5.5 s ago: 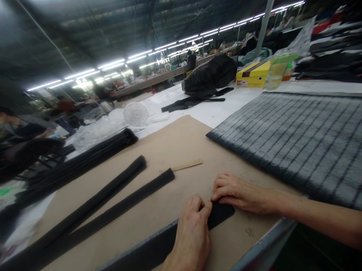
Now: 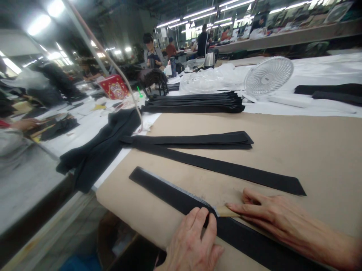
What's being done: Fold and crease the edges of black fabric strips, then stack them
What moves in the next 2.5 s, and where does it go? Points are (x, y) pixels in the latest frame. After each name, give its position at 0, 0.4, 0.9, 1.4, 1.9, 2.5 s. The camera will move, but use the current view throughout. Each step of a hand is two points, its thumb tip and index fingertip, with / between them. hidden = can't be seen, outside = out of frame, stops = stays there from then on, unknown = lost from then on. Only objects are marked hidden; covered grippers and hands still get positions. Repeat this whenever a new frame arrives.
flat wooden creasing stick: (238, 213) (224, 206) (206, 196) (192, 189) (180, 185) (167, 179)
black fabric strip with grey edge: (232, 232) (227, 229) (210, 219) (200, 212) (187, 205) (176, 198)
left hand: (219, 243)/(214, 216) (207, 235)/(203, 211) (179, 211)/(186, 198) (173, 205)/(173, 190) (162, 195)/(160, 181) (152, 188)/(148, 175)
right hand: (244, 215)/(230, 214) (232, 208)/(217, 205) (215, 198)/(199, 195) (198, 190)/(185, 188) (188, 183)/(175, 182) (170, 177)/(162, 176)

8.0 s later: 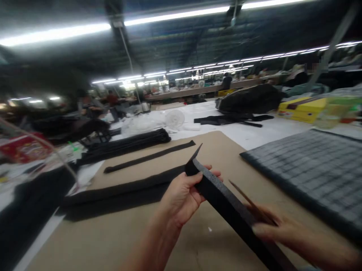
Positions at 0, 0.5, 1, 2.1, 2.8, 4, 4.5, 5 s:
flat wooden creasing stick: (252, 205) (224, 191) (206, 183) (216, 169) stops
black fabric strip with grey edge: (249, 230) (176, 245) (188, 227) stops
plain black fabric strip: hidden hidden hidden hidden (157, 182) (176, 178) (181, 195) (187, 237)
left hand: (205, 174)/(209, 167) (105, 233)/(103, 221) (150, 200)/(152, 194) (167, 194)/(169, 195) (159, 188)/(164, 187) (130, 199)/(133, 197) (118, 212)/(116, 211) (117, 243)/(107, 251)

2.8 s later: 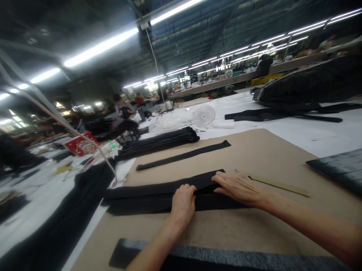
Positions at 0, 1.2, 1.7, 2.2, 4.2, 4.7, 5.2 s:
plain black fabric strip: (189, 189) (211, 187) (226, 214) outside (224, 270) (233, 267) (245, 269)
left hand: (191, 195)/(196, 195) (161, 204)/(164, 201) (152, 220)/(150, 217) (152, 254)/(144, 259) unknown

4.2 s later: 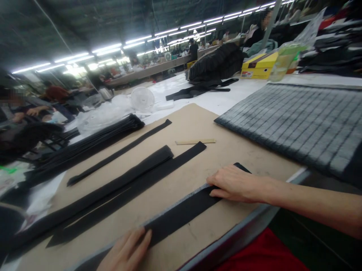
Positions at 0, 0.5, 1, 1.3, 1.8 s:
plain black fabric strip: (170, 221) (176, 214) (183, 210) stops
right hand: (213, 194)/(219, 192) (213, 196)/(220, 187) (226, 183)/(231, 179) (225, 184)/(231, 180) (230, 180)/(236, 179)

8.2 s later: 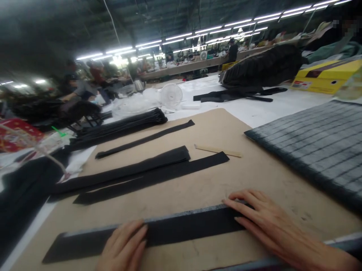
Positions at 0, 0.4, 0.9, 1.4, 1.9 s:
black fabric strip with grey edge: (170, 216) (158, 220) (159, 217) (161, 219) (169, 217)
plain black fabric strip: (170, 229) (160, 233) (161, 228) (164, 231) (172, 229)
right hand: (240, 215)/(223, 205) (232, 213)/(228, 209) (235, 207)/(231, 216) (244, 207)/(235, 215) (253, 208)/(244, 217)

